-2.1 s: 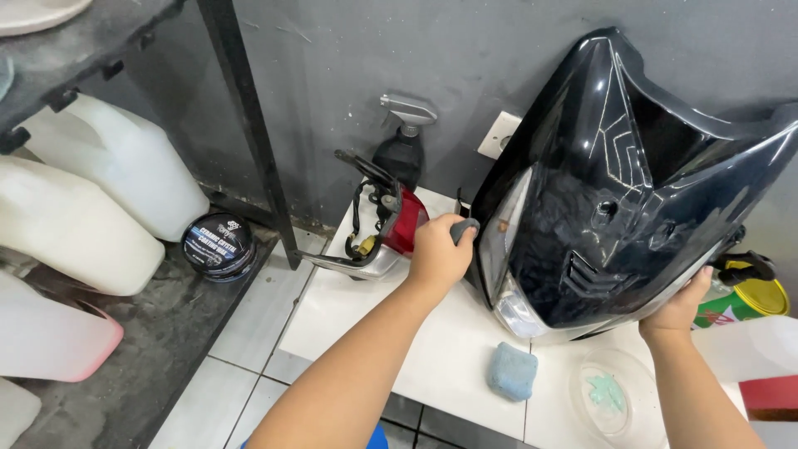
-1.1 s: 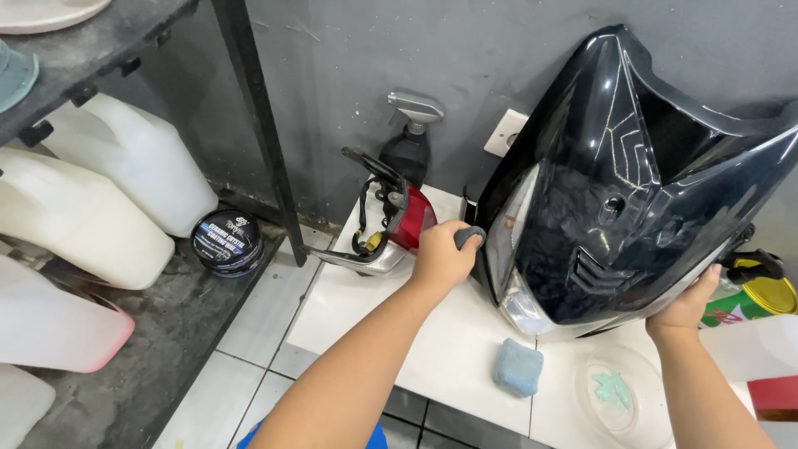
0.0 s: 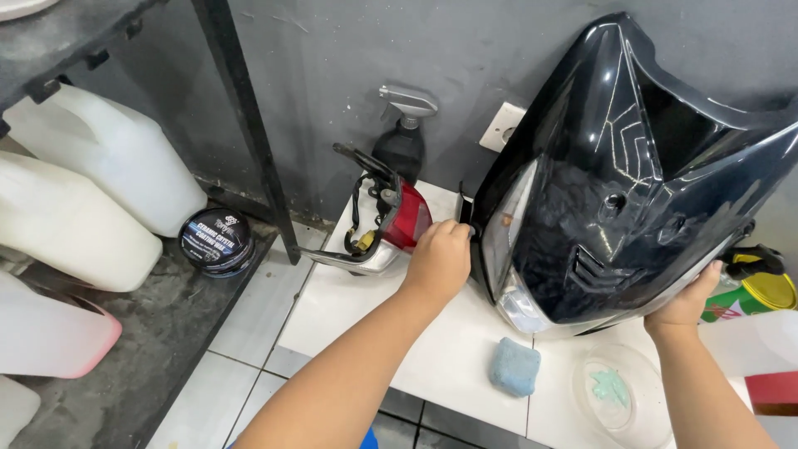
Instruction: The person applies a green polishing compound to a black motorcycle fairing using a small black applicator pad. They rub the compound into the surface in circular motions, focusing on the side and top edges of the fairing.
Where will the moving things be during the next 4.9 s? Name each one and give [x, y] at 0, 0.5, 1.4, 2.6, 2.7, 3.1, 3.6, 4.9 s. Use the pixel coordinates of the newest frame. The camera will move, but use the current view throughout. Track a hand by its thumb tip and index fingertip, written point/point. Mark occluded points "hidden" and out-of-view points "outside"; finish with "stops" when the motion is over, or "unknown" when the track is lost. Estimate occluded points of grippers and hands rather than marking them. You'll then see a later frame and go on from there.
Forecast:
small black applicator pad: [471, 232] [468, 240] [458, 241] [465, 260] [461, 255] [458, 252] [464, 267] [462, 278]
left hand: [462, 236]/[466, 237] [475, 241]/[470, 238] [469, 234]/[472, 230] [474, 256]/[477, 249] [470, 249]/[473, 243] [468, 245]/[471, 241] [474, 261]/[476, 254] [473, 271]/[476, 271]

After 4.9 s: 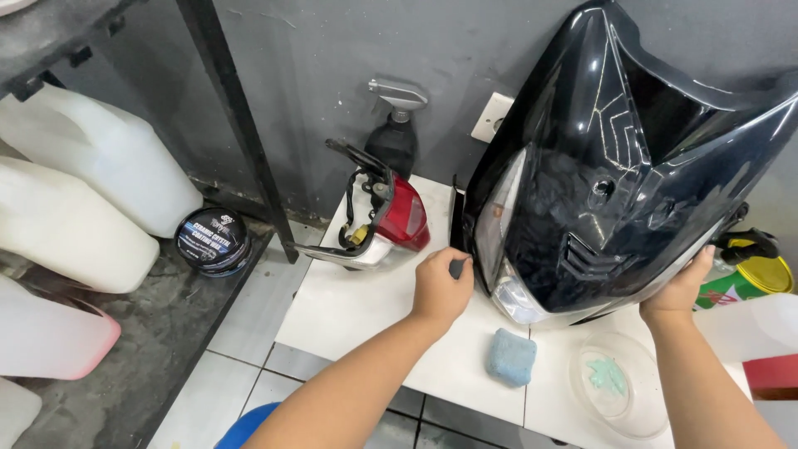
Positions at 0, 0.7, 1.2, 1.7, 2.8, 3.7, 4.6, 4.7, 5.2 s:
small black applicator pad: [456, 268] [456, 267] [469, 289] [455, 270] [455, 228] [466, 200] [468, 197] stops
left hand: [467, 260]/[470, 261] [465, 259]/[466, 261] [477, 282]/[477, 282] [471, 263]/[466, 262] [463, 222]/[464, 214] [472, 195]/[474, 191] [474, 192]/[477, 186] stops

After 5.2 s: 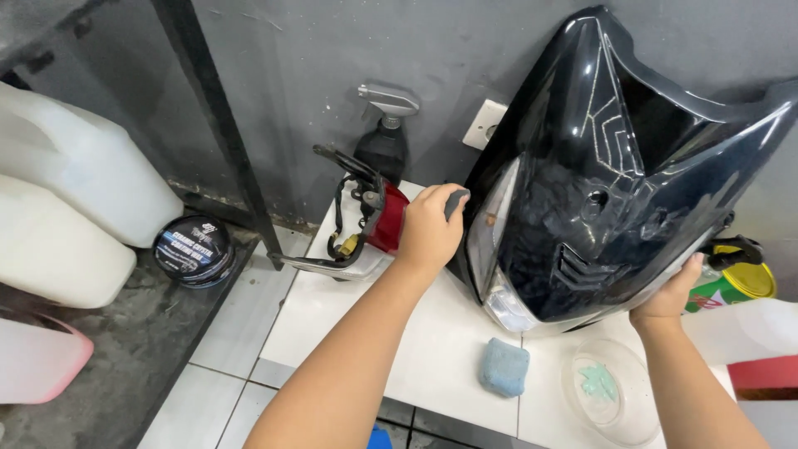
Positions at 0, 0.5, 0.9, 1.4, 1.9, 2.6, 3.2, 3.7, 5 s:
small black applicator pad: [455, 202] [472, 203] [459, 203] [470, 198] [479, 187] [473, 187] [477, 184] [484, 169] [511, 166]
black motorcycle fairing: [608, 188] [607, 189] [603, 189] [608, 184] [605, 193] [600, 196] [598, 191] [593, 195] [590, 197]
left hand: [462, 199]/[465, 191] [480, 199]/[483, 193] [468, 200]/[471, 192] [474, 195]/[480, 188] [482, 184]/[489, 176] [478, 183]/[480, 173] [470, 189]/[481, 169] [484, 171]/[492, 156] [505, 167]/[521, 151]

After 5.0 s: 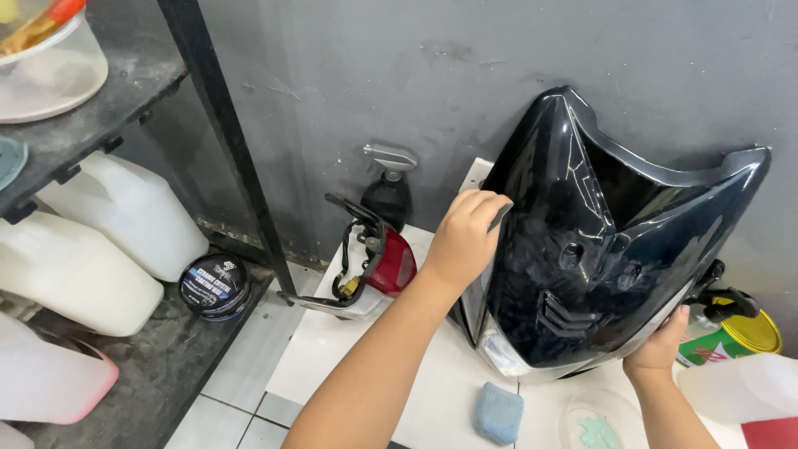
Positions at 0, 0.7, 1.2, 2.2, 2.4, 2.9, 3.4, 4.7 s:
small black applicator pad: [500, 216] [482, 204] [473, 209] [470, 235] [459, 226] [472, 239] [463, 241] [463, 256]
left hand: [495, 217]/[509, 203] [483, 199]/[491, 192] [478, 204]/[483, 196] [464, 236]/[475, 220] [465, 224]/[469, 215] [465, 239]/[478, 224] [464, 238]/[471, 227] [459, 260]/[468, 243]
right hand: [688, 309]/[658, 305] [683, 308]/[649, 289] [684, 308]/[653, 289] [686, 305]/[659, 284] [686, 308]/[655, 283] [688, 306]/[657, 289] [683, 306]/[653, 288] [688, 305]/[659, 292]

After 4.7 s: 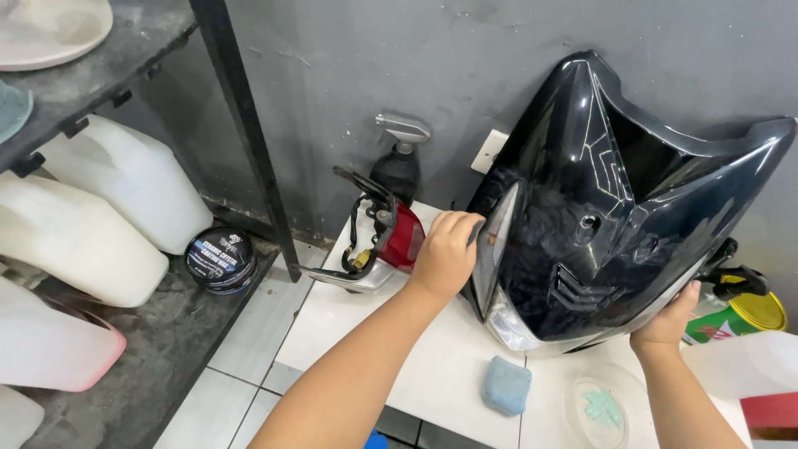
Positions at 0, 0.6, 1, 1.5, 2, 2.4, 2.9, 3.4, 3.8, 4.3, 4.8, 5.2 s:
small black applicator pad: [475, 231] [464, 229] [460, 234] [470, 241] [458, 240] [457, 243] [448, 242] [450, 258] [444, 277] [447, 298] [470, 310] [449, 285]
left hand: [471, 235]/[480, 218] [467, 227]/[470, 216] [464, 230]/[467, 220] [463, 244]/[476, 229] [458, 239]/[466, 226] [456, 242]/[465, 229] [451, 238]/[454, 228] [453, 256]/[456, 245] [459, 270]/[453, 265] [444, 279]/[440, 279] [470, 291]/[471, 295] [455, 284]/[442, 272]
right hand: [699, 282]/[669, 270] [700, 284]/[671, 270] [699, 283]/[667, 260] [699, 283]/[668, 265] [700, 284]/[670, 265] [698, 284]/[669, 263] [698, 280]/[666, 261] [699, 283]/[667, 263] [700, 284]/[673, 265] [692, 285]/[697, 286] [459, 339]/[481, 302] [464, 344]/[474, 312]

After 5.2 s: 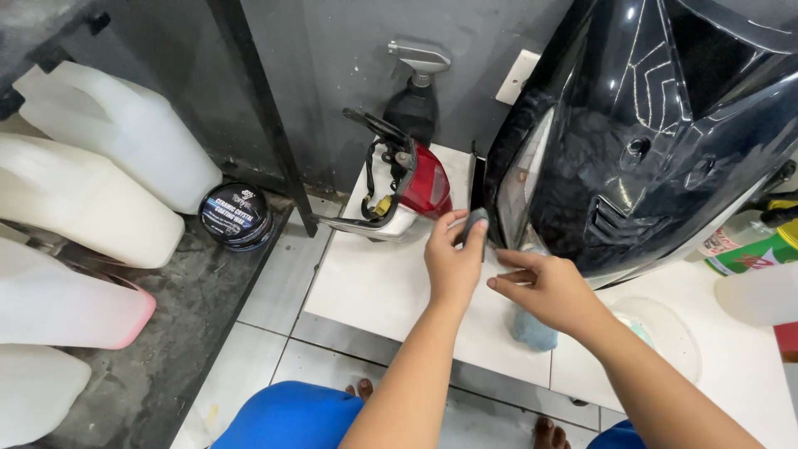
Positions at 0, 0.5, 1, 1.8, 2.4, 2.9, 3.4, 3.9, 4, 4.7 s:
small black applicator pad: [474, 226] [475, 233] [488, 251] [492, 259] [494, 265] [504, 273] [501, 270] [493, 255] [488, 249] [481, 220]
left hand: [481, 224]/[466, 213] [486, 221]/[484, 213] [499, 240]/[494, 232] [501, 248]/[499, 243] [503, 251]/[499, 250] [511, 267]/[509, 261] [507, 262]/[506, 258] [502, 246]/[495, 239] [497, 239]/[488, 230] [489, 207]/[487, 198]
right hand: [493, 284]/[501, 252] [772, 201]/[761, 204] [757, 200]/[716, 185] [757, 204]/[717, 180] [761, 197]/[720, 180] [757, 203]/[720, 185] stops

